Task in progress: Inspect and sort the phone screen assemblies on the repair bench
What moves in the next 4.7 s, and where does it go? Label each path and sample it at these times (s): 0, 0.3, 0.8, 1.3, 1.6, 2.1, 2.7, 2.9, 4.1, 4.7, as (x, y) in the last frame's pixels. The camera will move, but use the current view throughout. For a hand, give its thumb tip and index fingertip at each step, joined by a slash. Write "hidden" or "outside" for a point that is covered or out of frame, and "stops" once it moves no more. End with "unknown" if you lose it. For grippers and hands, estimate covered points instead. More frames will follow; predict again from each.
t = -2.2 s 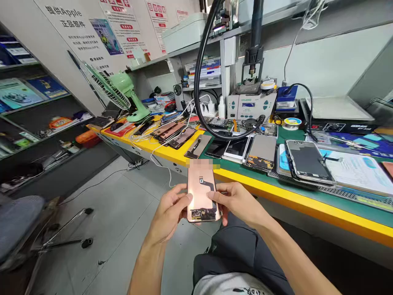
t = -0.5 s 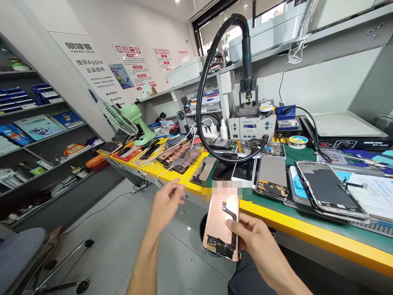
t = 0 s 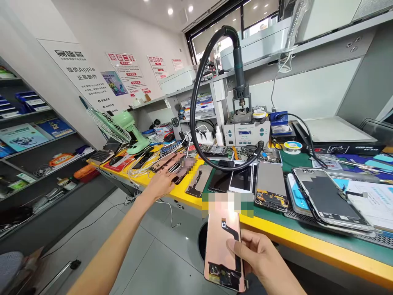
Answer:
copper-backed screen with angled black cable: (224, 243) (222, 246) (224, 248) (227, 250) (226, 253) (229, 262) (226, 247) (223, 239) hidden hidden
mauve-backed screen with straight flex cable: (184, 168) (182, 167) (181, 165) (175, 164) (172, 168) (179, 190) (181, 200) (177, 200) (214, 228) (215, 232)
left hand: (173, 182)/(177, 176) (170, 178)/(173, 173) (171, 178)/(171, 178) (165, 171)/(164, 178) (161, 179)/(160, 185) (164, 212)/(163, 224) (166, 223)/(164, 238) (165, 227)/(163, 235) (187, 259)/(213, 252) (191, 227)/(198, 213)
right hand: (224, 235)/(219, 248) (224, 236)/(220, 255) (224, 241)/(216, 251) (229, 245)/(219, 256) (228, 246)/(217, 254) (235, 254)/(222, 258) (230, 245)/(224, 252) (227, 236)/(223, 244) (226, 233)/(220, 240) (226, 237)/(216, 238)

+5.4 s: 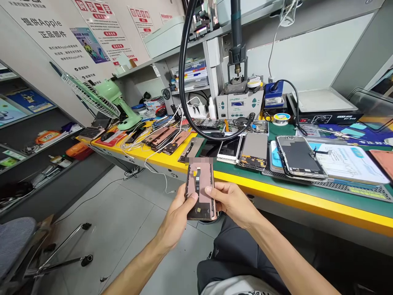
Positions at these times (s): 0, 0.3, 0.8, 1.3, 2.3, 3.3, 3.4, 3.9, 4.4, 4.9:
copper-backed screen with angled black cable: hidden hidden hidden hidden hidden hidden hidden (184, 210) (181, 212) (182, 202)
mauve-backed screen with straight flex cable: (201, 189) (203, 191) (206, 203) (212, 215) (217, 212) (203, 211) (200, 212) (178, 211) hidden hidden
left hand: (197, 191)/(197, 180) (203, 194)/(201, 186) (205, 207)/(207, 196) (210, 216)/(216, 216) (198, 217)/(234, 222) unknown
right hand: (206, 187)/(200, 195) (207, 184)/(206, 202) (218, 179)/(205, 183) (206, 196)/(203, 181) (210, 194)/(201, 180) (199, 188)/(195, 187) (202, 186)/(196, 187) (195, 196)/(190, 182) (192, 197)/(194, 187) (191, 190)/(192, 184)

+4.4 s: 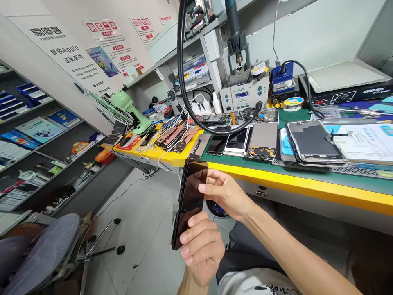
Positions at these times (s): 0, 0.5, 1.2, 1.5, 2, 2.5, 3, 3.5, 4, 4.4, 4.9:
copper-backed screen with angled black cable: (191, 202) (191, 194) (190, 193) hidden hidden hidden hidden hidden hidden hidden hidden
mauve-backed screen with straight flex cable: hidden hidden hidden (197, 196) (219, 190) (224, 185) (226, 187) (228, 187) (222, 184) stops
copper-backed screen with wide black flex board: (185, 139) (185, 139) (185, 139) (185, 139) (185, 139) (185, 139) (183, 136) (168, 135) (185, 155) (189, 164) (189, 169)
left hand: (204, 214)/(196, 226) (199, 212)/(187, 216) (195, 209)/(186, 215) (192, 202)/(194, 217) (210, 196)/(220, 198) (184, 146)/(181, 145) (179, 140)/(176, 143) (165, 142)/(164, 147) (175, 169)/(180, 177) (176, 179)/(182, 189) (175, 186)/(182, 196)
right hand: (199, 188)/(201, 180) (198, 182)/(199, 177) (197, 180)/(196, 173) (202, 193)/(193, 180) (209, 186)/(206, 172) (219, 180)/(211, 169) (220, 182)/(211, 170) (222, 179)/(212, 170) (215, 178)/(208, 168) (212, 181)/(206, 171) (212, 182)/(206, 172)

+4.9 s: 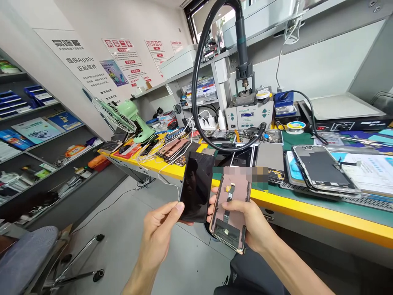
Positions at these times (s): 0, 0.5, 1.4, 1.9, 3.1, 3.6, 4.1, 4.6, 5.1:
copper-backed screen with angled black cable: hidden hidden hidden hidden hidden hidden hidden (199, 211) (203, 203)
copper-backed screen with wide black flex board: (196, 188) (217, 193) (238, 201) (243, 203) (227, 238) (220, 237) (219, 223) (221, 209) (222, 199)
left hand: (182, 207)/(188, 219) (202, 216)/(208, 210) (242, 227)/(237, 215) (252, 242)/(243, 214) (202, 187)/(222, 188) (209, 191)/(217, 187) unknown
right hand: (222, 205)/(214, 192) (224, 185)/(216, 190) (240, 178)/(218, 187) (233, 185)/(218, 186) (218, 219)/(203, 225) (222, 209)/(206, 221) (221, 240)/(204, 228) (224, 220)/(212, 189) (235, 220)/(218, 194)

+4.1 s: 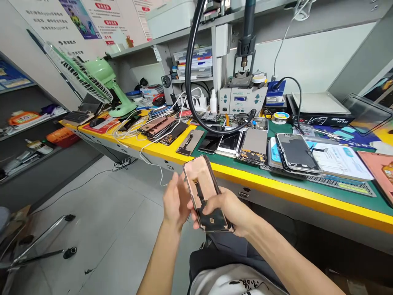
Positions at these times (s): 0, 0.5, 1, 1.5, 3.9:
copper-backed screen with angled black cable: hidden (184, 186) (189, 179) (193, 173) hidden
copper-backed screen with wide black flex board: (206, 194) (207, 185) (208, 177) hidden (209, 189)
right hand: (204, 212)/(188, 202) (208, 194)/(199, 166) (218, 194)/(204, 172) (213, 187)/(205, 162) (202, 205)/(203, 175)

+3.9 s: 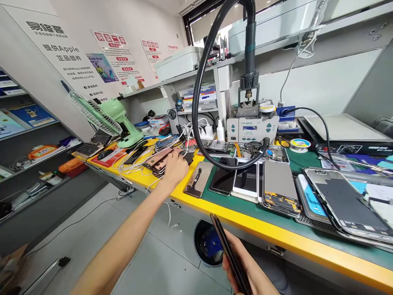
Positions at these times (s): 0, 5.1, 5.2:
copper-backed screen with wide black flex board: (232, 258) (280, 289) (280, 290)
bunch of glossy black phone screens: (161, 161) (172, 165) (173, 165)
left hand: (185, 163)/(184, 165) (177, 161)/(173, 160) (176, 161)/(172, 159)

